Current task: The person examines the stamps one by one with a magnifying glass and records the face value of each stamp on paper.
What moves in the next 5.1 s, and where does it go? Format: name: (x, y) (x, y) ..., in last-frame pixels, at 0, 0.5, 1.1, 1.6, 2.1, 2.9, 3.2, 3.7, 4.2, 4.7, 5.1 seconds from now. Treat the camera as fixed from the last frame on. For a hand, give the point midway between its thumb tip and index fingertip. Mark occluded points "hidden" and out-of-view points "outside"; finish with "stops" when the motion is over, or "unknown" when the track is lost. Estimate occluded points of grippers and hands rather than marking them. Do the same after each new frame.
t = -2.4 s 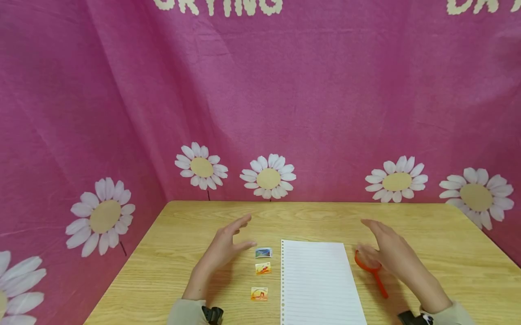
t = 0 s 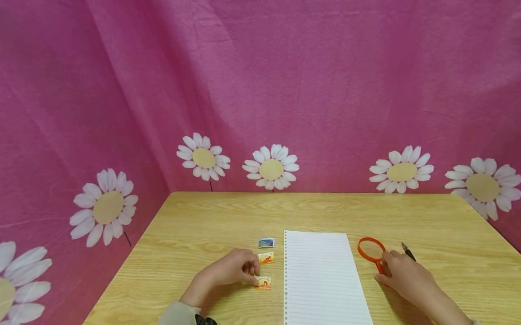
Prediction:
orange-red magnifying glass: (377, 259) (378, 259) (380, 260) (381, 259) (381, 254) (380, 259) (379, 260) (370, 265) (359, 269) (347, 271) (336, 273)
right hand: (376, 266) (378, 268) (385, 269) (387, 267) (388, 262) (389, 266) (387, 265) (381, 269) (370, 272) (359, 273) (346, 274)

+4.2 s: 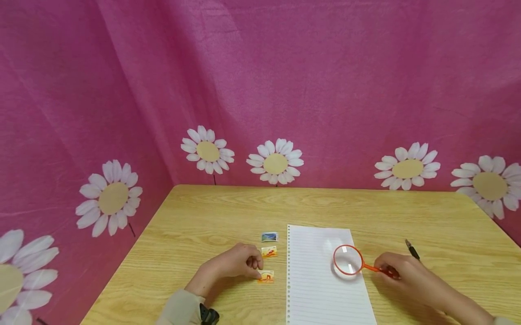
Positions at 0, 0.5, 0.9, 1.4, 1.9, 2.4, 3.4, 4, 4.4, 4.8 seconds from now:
orange-red magnifying glass: (362, 265) (351, 267) (339, 268) (328, 271) (318, 272) (310, 273) (293, 276) stops
right hand: (373, 268) (362, 269) (350, 270) (341, 271) (331, 271) (324, 272) (307, 273) stops

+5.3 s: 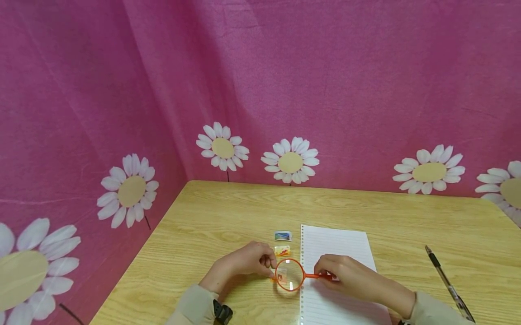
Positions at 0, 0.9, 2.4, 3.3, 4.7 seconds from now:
orange-red magnifying glass: (304, 275) (310, 273) (331, 273) (355, 274) (386, 278)
right hand: (318, 273) (325, 271) (342, 272) (367, 275) (397, 281)

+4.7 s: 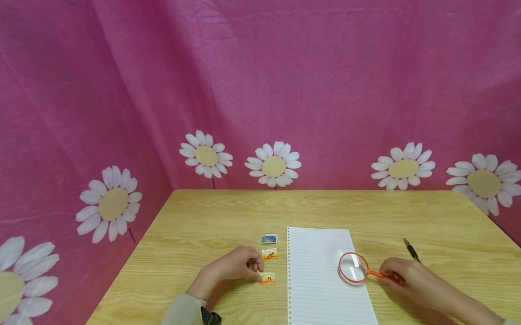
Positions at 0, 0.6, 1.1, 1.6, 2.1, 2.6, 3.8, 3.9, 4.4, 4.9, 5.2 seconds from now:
orange-red magnifying glass: (367, 272) (382, 271) (389, 271) (390, 268) (387, 259) (388, 255) (387, 261) stops
right hand: (377, 274) (393, 274) (399, 275) (399, 272) (396, 266) (395, 263) (394, 270) (393, 271) (391, 276) (391, 276) (393, 267)

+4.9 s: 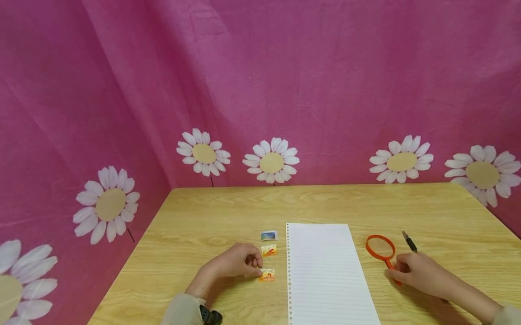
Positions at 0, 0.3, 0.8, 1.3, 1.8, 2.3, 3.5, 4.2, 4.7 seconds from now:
black and clear pen: (423, 264) (423, 264) (423, 264) (423, 264) (423, 264) (425, 265) (430, 263) (431, 263) (425, 237)
left hand: (264, 266) (266, 260) (274, 258) (281, 269) (288, 286) (292, 302) stops
right hand: (390, 270) (392, 261) (393, 252) (397, 244) (402, 239) (404, 240) (407, 239) (421, 240) (408, 225)

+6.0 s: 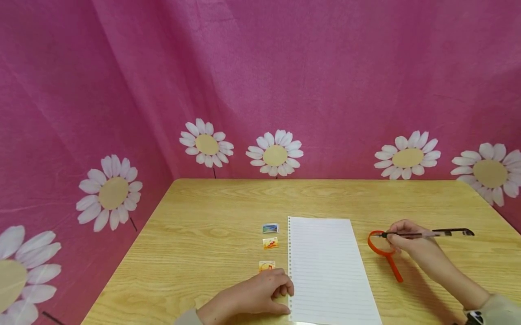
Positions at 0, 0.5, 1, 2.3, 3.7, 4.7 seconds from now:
black and clear pen: (423, 234) (407, 241) (386, 243) (340, 244) (330, 244) (331, 243)
right hand: (385, 232) (372, 241) (354, 243) (318, 249) (310, 247) (312, 249)

